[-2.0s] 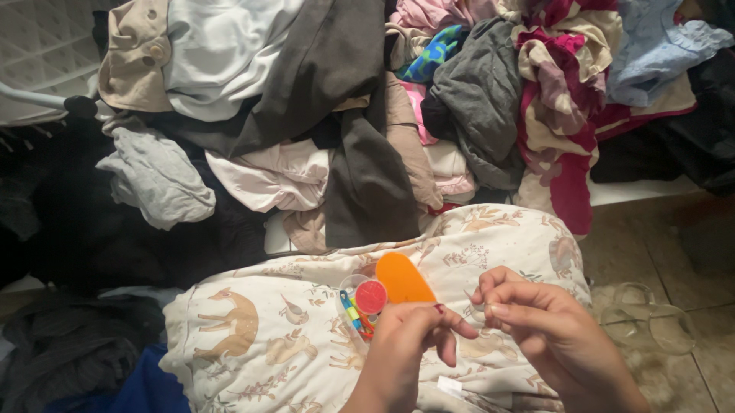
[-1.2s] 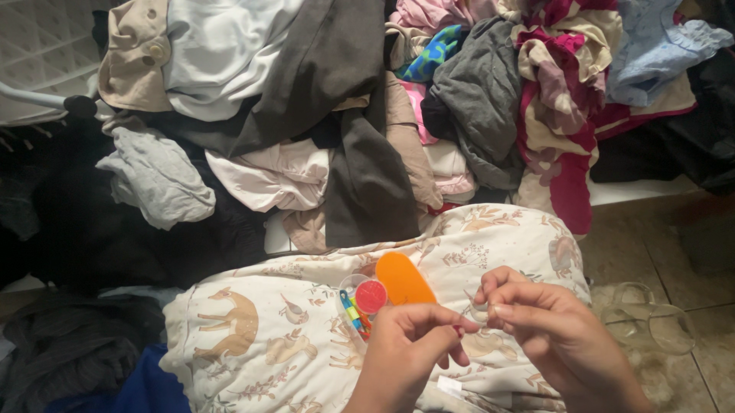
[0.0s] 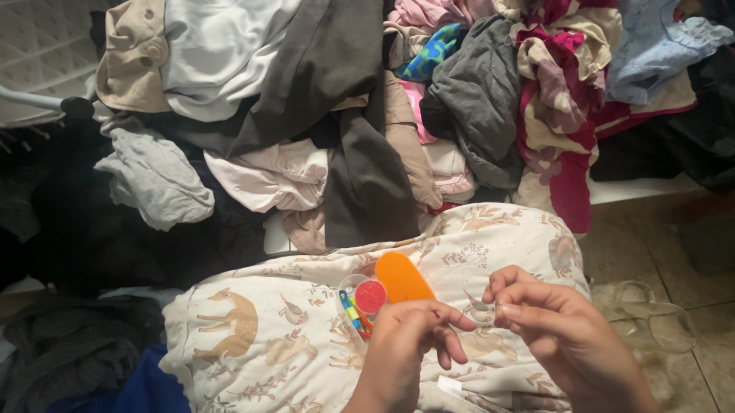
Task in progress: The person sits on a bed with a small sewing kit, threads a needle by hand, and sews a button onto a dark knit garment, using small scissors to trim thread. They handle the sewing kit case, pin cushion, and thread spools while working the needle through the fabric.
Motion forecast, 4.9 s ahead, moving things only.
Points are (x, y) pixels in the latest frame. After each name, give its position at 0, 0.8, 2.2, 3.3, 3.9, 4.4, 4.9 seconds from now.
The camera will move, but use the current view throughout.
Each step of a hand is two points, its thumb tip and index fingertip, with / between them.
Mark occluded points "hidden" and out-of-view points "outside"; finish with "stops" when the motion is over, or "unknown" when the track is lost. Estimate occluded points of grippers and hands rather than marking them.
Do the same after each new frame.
magenta and cream floral garment: (560, 103) (560, 103) (560, 103) (578, 117) (523, 184) (535, 157) (523, 162)
light blue patterned garment: (655, 46) (655, 46) (655, 46) (655, 46) (642, 30) (568, 182) (536, 237)
left hand: (428, 314)/(464, 328) (457, 324)/(464, 334) (500, 335)/(478, 333) (563, 103)/(581, 87) (471, 271)/(476, 264) (422, 240)/(428, 230) (496, 239)/(497, 242)
right hand: (512, 312)/(502, 319) (534, 288)/(522, 288) (507, 352)/(498, 347) (544, 270)/(536, 269) (642, 116)/(647, 108) (532, 236)/(518, 218) (553, 320)/(539, 300)

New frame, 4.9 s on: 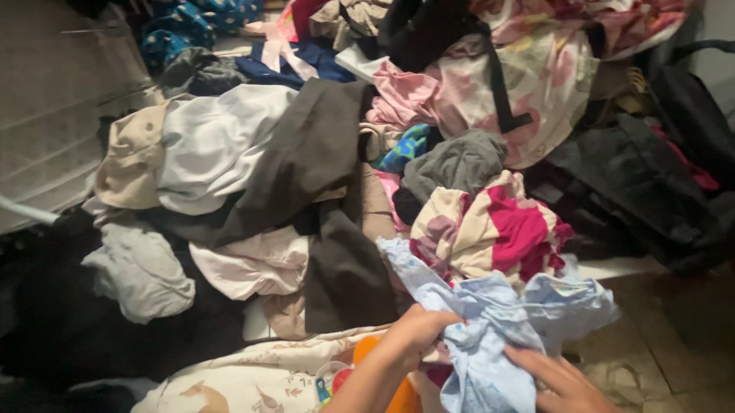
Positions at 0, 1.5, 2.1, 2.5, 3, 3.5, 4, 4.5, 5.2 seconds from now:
magenta and cream floral garment: (491, 235) (350, 209) (337, 211) stops
light blue patterned garment: (500, 321) (251, 115) (256, 120) stops
dark ribbed knit garment: hidden hidden (553, 234) (686, 357) (617, 369) (547, 382) (501, 373) (472, 362) (487, 362)
dark gray garment: (457, 164) (457, 164) (480, 193) (488, 218) stops
left hand: (464, 317)/(467, 318) (280, 119)/(284, 131) (486, 273)/(489, 267) (529, 214)/(536, 203) outside outside/(448, 389) outside outside/(467, 407) (450, 401)/(452, 390)
right hand: (532, 400)/(518, 377) (542, 354)/(543, 355) (579, 281)/(575, 282) (636, 256)/(630, 259) (599, 258)/(593, 265) (729, 326)/(710, 336) outside (549, 365)/(547, 360) (578, 293)/(581, 298)

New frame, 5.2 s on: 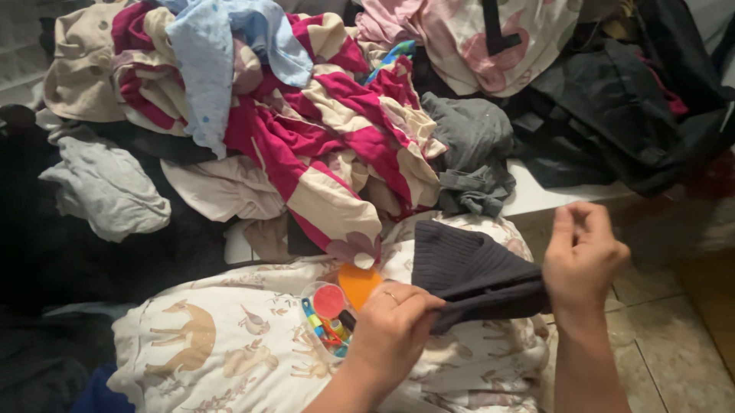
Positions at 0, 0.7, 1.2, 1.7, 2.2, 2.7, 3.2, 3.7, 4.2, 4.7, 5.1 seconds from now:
dark ribbed knit garment: (473, 275) (456, 275) (457, 274) (454, 274) (462, 292) (468, 316) (528, 318) (503, 274) (482, 282) (479, 298) (450, 316)
left hand: (437, 313)/(440, 301) (434, 322)/(433, 309) (437, 329)/(438, 312) (428, 324)/(429, 312) (420, 254)/(404, 236) (466, 342)/(479, 311) (532, 343)/(547, 338) (498, 256)/(506, 248) (523, 325)/(529, 316) (441, 361)/(462, 297) (465, 338)/(473, 305)
right hand: (564, 206)/(565, 211) (563, 254)/(557, 260) (474, 360)/(478, 365) (460, 351)/(462, 354) (550, 329)/(552, 331) (549, 263)/(549, 267) (659, 310)/(644, 317) (521, 386)/(523, 377) (547, 341)/(549, 338) (613, 209)/(607, 211) (544, 255)/(536, 257)

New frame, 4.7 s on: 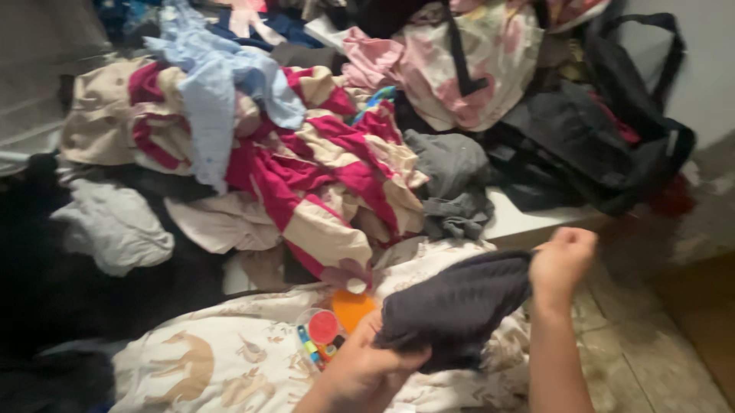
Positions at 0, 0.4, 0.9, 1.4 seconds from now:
dark ribbed knit garment: (457, 307) (430, 322) (427, 328) (463, 319)
left hand: (422, 355)/(438, 301) (444, 339)/(450, 311) (416, 309)/(426, 297) (416, 299)/(387, 258)
right hand: (568, 225)/(564, 227) (505, 262)/(499, 265) (485, 267)/(482, 268) (529, 249)/(524, 250)

